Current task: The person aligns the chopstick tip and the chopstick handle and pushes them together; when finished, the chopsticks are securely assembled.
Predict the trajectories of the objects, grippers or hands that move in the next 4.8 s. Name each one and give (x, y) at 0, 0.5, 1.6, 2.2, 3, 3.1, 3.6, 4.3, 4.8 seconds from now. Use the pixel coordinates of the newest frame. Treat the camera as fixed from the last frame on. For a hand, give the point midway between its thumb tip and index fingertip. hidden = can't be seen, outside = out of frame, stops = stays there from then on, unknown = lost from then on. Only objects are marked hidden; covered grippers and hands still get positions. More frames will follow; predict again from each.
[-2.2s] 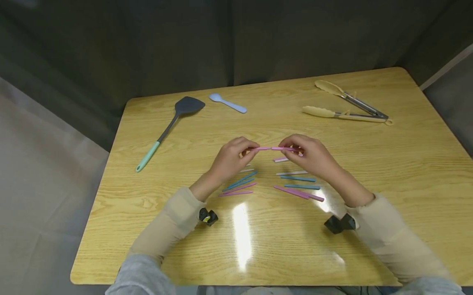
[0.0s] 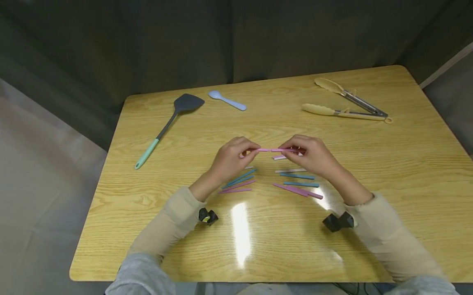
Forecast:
pink chopstick tip: (261, 150) (261, 151) (260, 153) (259, 155) (191, 163) (185, 164) (183, 169) stops
pink chopstick handle: (284, 150) (281, 151) (276, 153) (276, 155) (203, 148) (196, 147) (187, 151) stops
left hand: (265, 151) (267, 152) (267, 154) (267, 155) (201, 161) (195, 163) (190, 167) (236, 152) (247, 157)
right hand: (288, 152) (286, 152) (283, 153) (284, 155) (306, 143) (307, 143) (307, 145) (303, 149) (296, 154)

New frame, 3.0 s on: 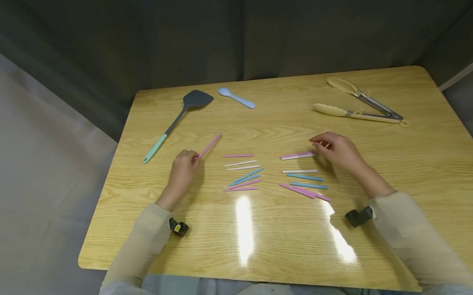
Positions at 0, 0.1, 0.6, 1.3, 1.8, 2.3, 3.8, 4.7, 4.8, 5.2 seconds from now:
pink chopstick tip: (198, 160) (192, 161) (190, 165) stops
pink chopstick handle: (211, 145) (204, 145) (195, 147) stops
pink chopstick tip: (239, 156) (239, 156) (239, 156) (239, 156) (249, 157) (249, 156) (263, 144) stops
pink chopstick handle: (296, 155) (296, 155) (296, 155) (296, 155) (298, 157) (297, 157) (301, 147) (300, 144) (299, 144) (293, 145)
left hand: (208, 159) (202, 160) (197, 164) (244, 151) (255, 156) (255, 156) (270, 145) stops
right hand: (316, 143) (317, 144) (317, 146) (313, 150) (305, 155) (302, 157) (305, 148) (303, 146) stops

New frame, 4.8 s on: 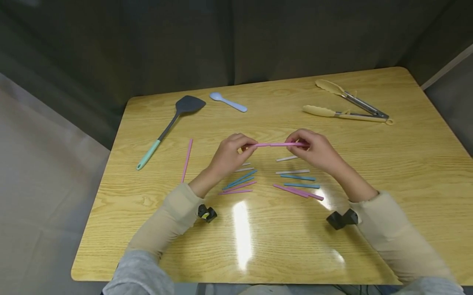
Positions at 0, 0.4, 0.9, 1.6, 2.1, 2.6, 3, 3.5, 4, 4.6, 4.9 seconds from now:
pink chopstick tip: (258, 145) (257, 146) (256, 147) (256, 145) (251, 149) (198, 151) (174, 161) (177, 168) (178, 170) stops
pink chopstick handle: (287, 144) (283, 145) (281, 146) (281, 143) (276, 146) (213, 130) (180, 142) (184, 150) stops
left hand: (264, 147) (264, 147) (265, 148) (266, 145) (258, 149) (208, 150) (183, 162) (185, 170) (198, 159) (244, 161) (249, 164)
right hand: (293, 146) (290, 148) (290, 148) (290, 146) (289, 142) (304, 144) (304, 150) (301, 153) (300, 154) (299, 155) (296, 157)

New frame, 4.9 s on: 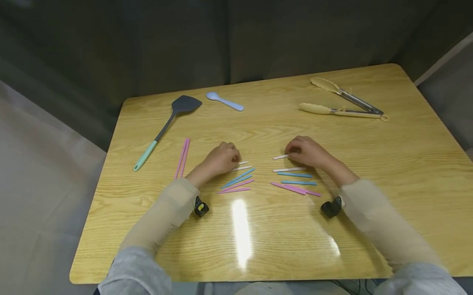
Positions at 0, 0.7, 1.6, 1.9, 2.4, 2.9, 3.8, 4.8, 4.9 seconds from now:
white chopstick tip: (242, 163) (242, 161) (245, 149) (248, 146) (246, 144) (246, 143) (244, 142) (241, 139) (240, 138)
white chopstick handle: (283, 157) (285, 156) (287, 148) (286, 145) (284, 144) (281, 145) (280, 142) stops
left hand: (246, 163) (246, 163) (252, 151) (257, 149) (258, 148) (261, 147) stops
right hand: (293, 155) (291, 157) (291, 148) (290, 146) (287, 146) (284, 146) (287, 144) stops

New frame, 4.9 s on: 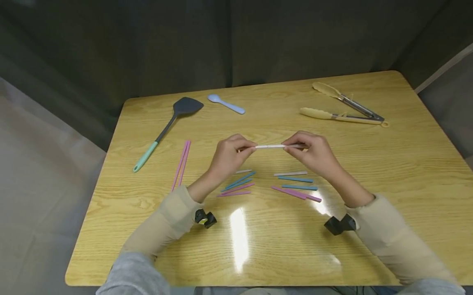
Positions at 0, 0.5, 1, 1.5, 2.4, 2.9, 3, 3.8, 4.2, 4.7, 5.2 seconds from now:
white chopstick tip: (256, 147) (258, 149) (261, 145) (261, 148) (255, 150) (217, 146) (205, 147) (170, 169) (174, 175) (172, 181) (172, 181)
white chopstick handle: (279, 146) (280, 148) (282, 145) (281, 148) (277, 148) (241, 132) (223, 128) (178, 151) (181, 153) stops
left hand: (263, 148) (264, 150) (266, 147) (267, 148) (264, 151) (226, 147) (213, 147) (179, 170) (183, 170) (231, 163) (252, 171)
right hand: (290, 148) (290, 150) (290, 147) (290, 149) (287, 148) (303, 145) (305, 149) (305, 161) (304, 164) (301, 169) (298, 173)

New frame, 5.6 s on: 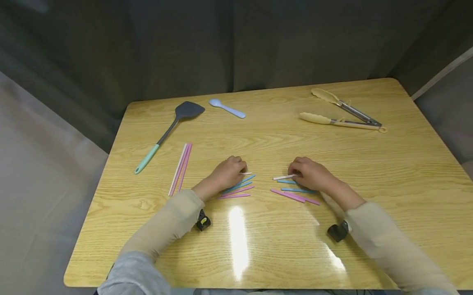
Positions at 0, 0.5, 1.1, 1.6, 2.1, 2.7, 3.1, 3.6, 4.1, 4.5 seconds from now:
white chopstick tip: (246, 174) (244, 169) (250, 155) (258, 152) (259, 154) (260, 154) (259, 154) stops
white chopstick handle: (285, 177) (287, 167) (290, 155) (287, 156) (287, 156) (285, 156) (283, 157) (280, 157) stops
left hand: (251, 173) (252, 169) (257, 156) (264, 155) (266, 156) (267, 156) (267, 158) (269, 159) (266, 157) (265, 157)
right hand: (296, 176) (296, 168) (295, 157) (291, 156) (291, 157) (291, 157) (290, 159) (288, 159) (285, 156) (287, 155)

